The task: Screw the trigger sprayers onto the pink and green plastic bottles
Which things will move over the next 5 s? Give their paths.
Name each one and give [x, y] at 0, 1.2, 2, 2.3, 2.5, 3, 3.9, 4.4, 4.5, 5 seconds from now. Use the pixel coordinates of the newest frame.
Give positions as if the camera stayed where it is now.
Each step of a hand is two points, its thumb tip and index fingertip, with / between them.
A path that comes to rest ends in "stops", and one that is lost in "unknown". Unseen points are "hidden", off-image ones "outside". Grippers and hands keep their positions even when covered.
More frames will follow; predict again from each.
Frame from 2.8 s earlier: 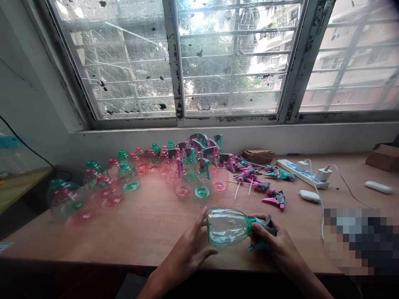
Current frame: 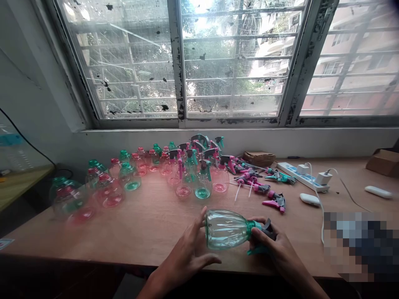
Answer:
left hand: [217, 261]/[205, 208] [215, 255]/[208, 210] [213, 251]/[207, 210] [214, 253]/[208, 210] [215, 256]/[206, 209] [215, 256]/[204, 209] [215, 253]/[206, 209] [214, 251]/[205, 209] [213, 250]/[206, 209] [211, 247]/[207, 210]

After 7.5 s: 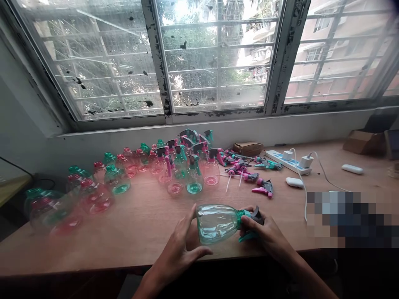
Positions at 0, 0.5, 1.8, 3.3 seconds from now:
left hand: [207, 249]/[197, 204] [208, 246]/[197, 203] [206, 240]/[198, 204] [202, 232]/[199, 222]
right hand: [242, 217]/[242, 217] [239, 221]/[241, 221] [240, 219]/[240, 223] [238, 222]/[241, 229]

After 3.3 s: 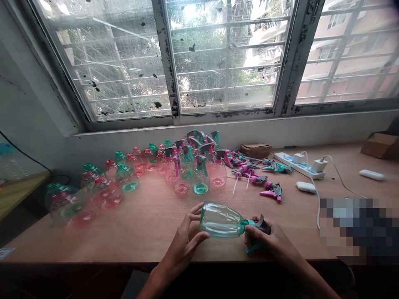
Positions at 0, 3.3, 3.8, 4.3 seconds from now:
green plastic bottle: [221, 221] [166, 184] stops
green and grey trigger sprayer: [258, 227] [165, 164] stops
pink plastic bottle: hidden [154, 167] [155, 166] [130, 163]
left hand: [209, 233]/[206, 222] [164, 158]/[163, 153] [166, 157]/[164, 152] [141, 169]/[131, 150]

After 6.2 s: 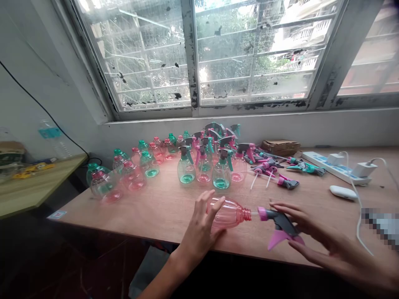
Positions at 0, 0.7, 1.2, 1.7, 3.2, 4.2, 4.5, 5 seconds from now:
pink plastic bottle: [227, 214] [230, 213] [234, 213] [234, 215] [235, 216] stops
pink and grey trigger sprayer: hidden [270, 222] [275, 224] [276, 226] [277, 225] [278, 225] stops
left hand: [224, 225]/[225, 199] [232, 231]/[216, 191] [238, 228]/[226, 195] [235, 237]/[217, 191] stops

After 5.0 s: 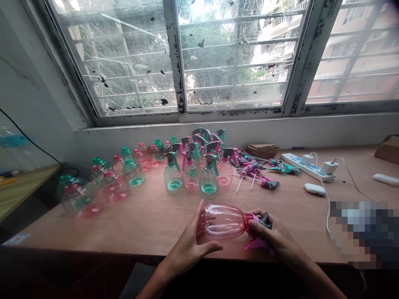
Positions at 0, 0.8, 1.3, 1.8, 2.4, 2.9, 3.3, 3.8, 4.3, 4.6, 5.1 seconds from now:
right hand: [249, 220]/[249, 222] [248, 221]/[248, 223] [247, 227]/[246, 225] [246, 230]/[247, 228] [247, 231]/[246, 226] [247, 228]/[246, 224] stops

